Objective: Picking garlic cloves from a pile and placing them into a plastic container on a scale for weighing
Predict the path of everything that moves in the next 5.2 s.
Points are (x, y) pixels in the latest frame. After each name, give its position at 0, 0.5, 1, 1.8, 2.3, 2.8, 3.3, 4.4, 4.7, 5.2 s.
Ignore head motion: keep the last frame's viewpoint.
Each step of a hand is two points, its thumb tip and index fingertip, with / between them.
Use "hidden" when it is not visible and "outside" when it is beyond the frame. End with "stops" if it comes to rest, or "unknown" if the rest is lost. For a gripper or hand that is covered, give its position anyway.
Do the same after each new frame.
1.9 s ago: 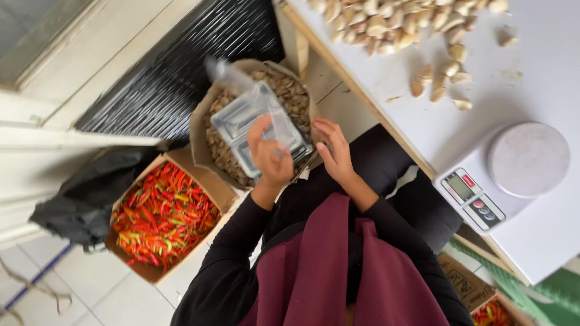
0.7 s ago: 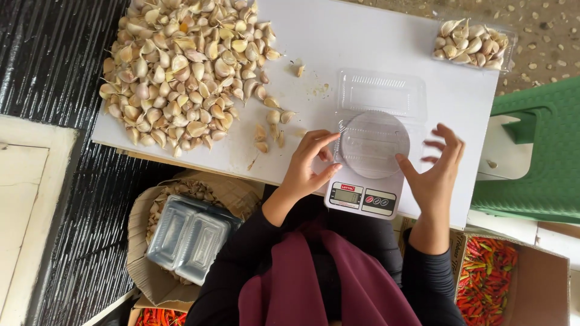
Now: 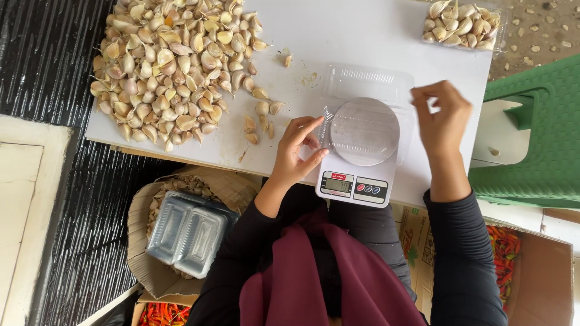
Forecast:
clear plastic clamshell container: (367, 115) (358, 113) (358, 105) (352, 103) (352, 105) (355, 116) (360, 113) (366, 112) (364, 112) (364, 108)
small bunch of garlic cloves: (267, 108) (267, 108) (262, 102) (253, 93) (270, 92) (352, 115) hidden (341, 116) (339, 115) (333, 114)
left hand: (327, 151)/(320, 119) (324, 150)/(317, 120) (323, 151)/(315, 148) (321, 151)/(314, 142) (321, 152)/(316, 139) (325, 154)/(320, 139) (327, 152)/(323, 139) stops
right hand: (413, 93)/(414, 93) (374, 106)/(379, 105) (275, 136)/(240, 108) (259, 114)/(251, 113) (261, 99)/(262, 89) (342, 124)/(340, 109) (344, 132)/(342, 123) (353, 116)/(349, 105) (355, 121)/(348, 101) (346, 122)/(339, 104)

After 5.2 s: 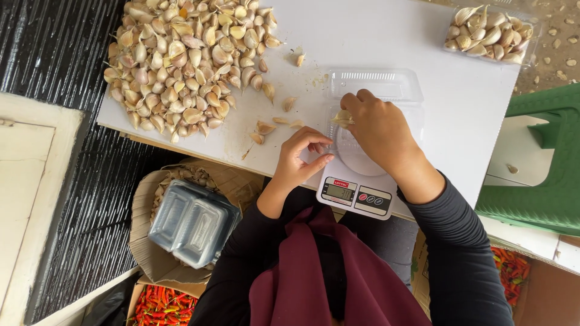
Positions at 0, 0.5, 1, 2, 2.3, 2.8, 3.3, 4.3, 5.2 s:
clear plastic clamshell container: (374, 116) (367, 116) (363, 110) (371, 109) (357, 116) (370, 115) (380, 110) stops
plump pale garlic clove: (265, 128) (265, 128) (264, 124) (263, 115) (339, 102) (368, 115) (373, 118) (365, 131) (362, 126)
slim tan garlic clove: (257, 139) (257, 139) (257, 139) (303, 115) (321, 106) (351, 116) (356, 116) (349, 129) (347, 127)
left hand: (333, 155)/(332, 142) (330, 155)/(329, 142) (307, 148)/(304, 137) (331, 157)/(329, 143) (326, 154)/(325, 139) (330, 154)/(332, 134) stops
right hand: (356, 127)/(350, 108) (334, 130)/(331, 107) (262, 147)/(259, 120) (267, 119)/(264, 108) (327, 114)/(331, 101) (357, 122)/(359, 110) (366, 119)/(367, 113) (355, 135)/(353, 125) (367, 134)/(354, 118)

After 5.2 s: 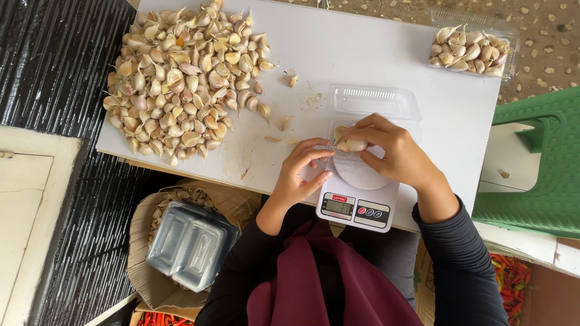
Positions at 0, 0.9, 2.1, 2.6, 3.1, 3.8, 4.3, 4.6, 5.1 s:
plump pale garlic clove: (356, 144) (341, 161) (339, 153) (335, 155) stops
right hand: (362, 151)/(349, 137) (345, 169)/(338, 159) (344, 161)/(335, 146) (341, 156)/(335, 153) (351, 148)/(345, 144) (348, 151)/(348, 147) (347, 140)/(343, 141) (343, 146)/(334, 142) (344, 150)/(334, 143)

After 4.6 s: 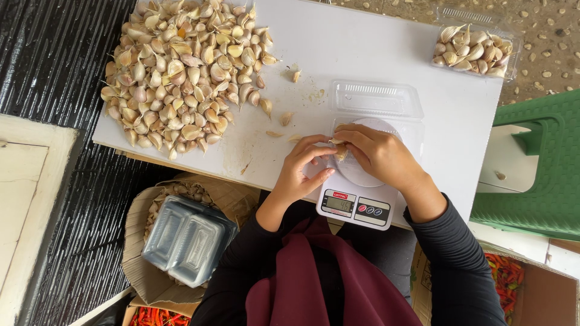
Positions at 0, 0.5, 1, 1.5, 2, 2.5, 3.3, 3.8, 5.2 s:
small bunch of garlic cloves: (343, 129) (343, 129) (343, 129) (347, 131) (351, 134) (346, 134) (351, 130) (355, 127) (340, 127)
right hand: (346, 142)/(338, 138) (347, 146)/(337, 139) (341, 151)/(336, 143) (358, 134)/(355, 127) (356, 140)/(358, 132) (353, 140)/(351, 132) (355, 138)/(353, 131) (355, 125)/(353, 121) (345, 135)/(351, 131)

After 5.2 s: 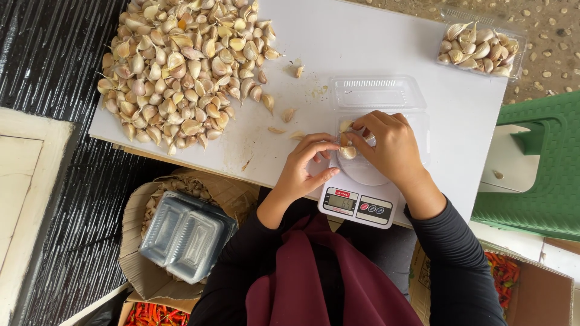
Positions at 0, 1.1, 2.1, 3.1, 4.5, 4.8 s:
slim tan garlic clove: (344, 139) (348, 140) (347, 141) (370, 136) (343, 138) (339, 143)
left hand: (339, 169)/(338, 147) (341, 170)/(339, 147) (352, 155)/(350, 136) (348, 154)/(350, 147) (345, 152)/(347, 141) (327, 134)/(340, 121)
right hand: (350, 133)/(356, 129) (351, 139)/(358, 132) (362, 143)/(361, 141) (370, 138)/(370, 130) (351, 136)/(347, 129) (352, 139)/(345, 132)

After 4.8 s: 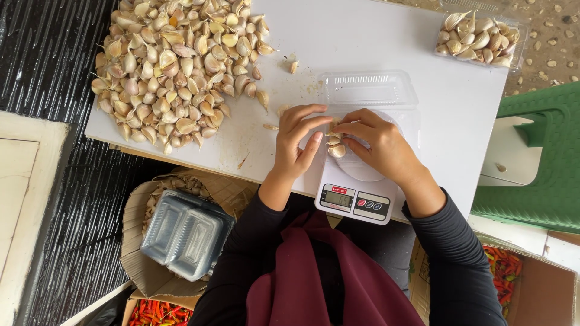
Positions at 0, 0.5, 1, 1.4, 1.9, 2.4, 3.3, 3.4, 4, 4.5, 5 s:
left hand: (320, 131)/(332, 118) (329, 128)/(333, 121) (329, 129)/(334, 127) (336, 153)/(337, 124) (329, 144)/(333, 127) (327, 137)/(333, 128) (325, 142)/(334, 133) (326, 142)/(334, 134) (325, 147)/(337, 133) (324, 144)/(331, 132) (319, 136)/(324, 124)
right hand: (345, 136)/(338, 130) (342, 137)/(336, 129) (342, 139)/(341, 136) (342, 137)/(341, 132) (343, 137)/(338, 131) (343, 136)/(340, 130) (344, 144)/(338, 138) (346, 144)/(338, 140) (344, 145)/(339, 141) (342, 145)/(333, 141) (344, 145)/(341, 142)

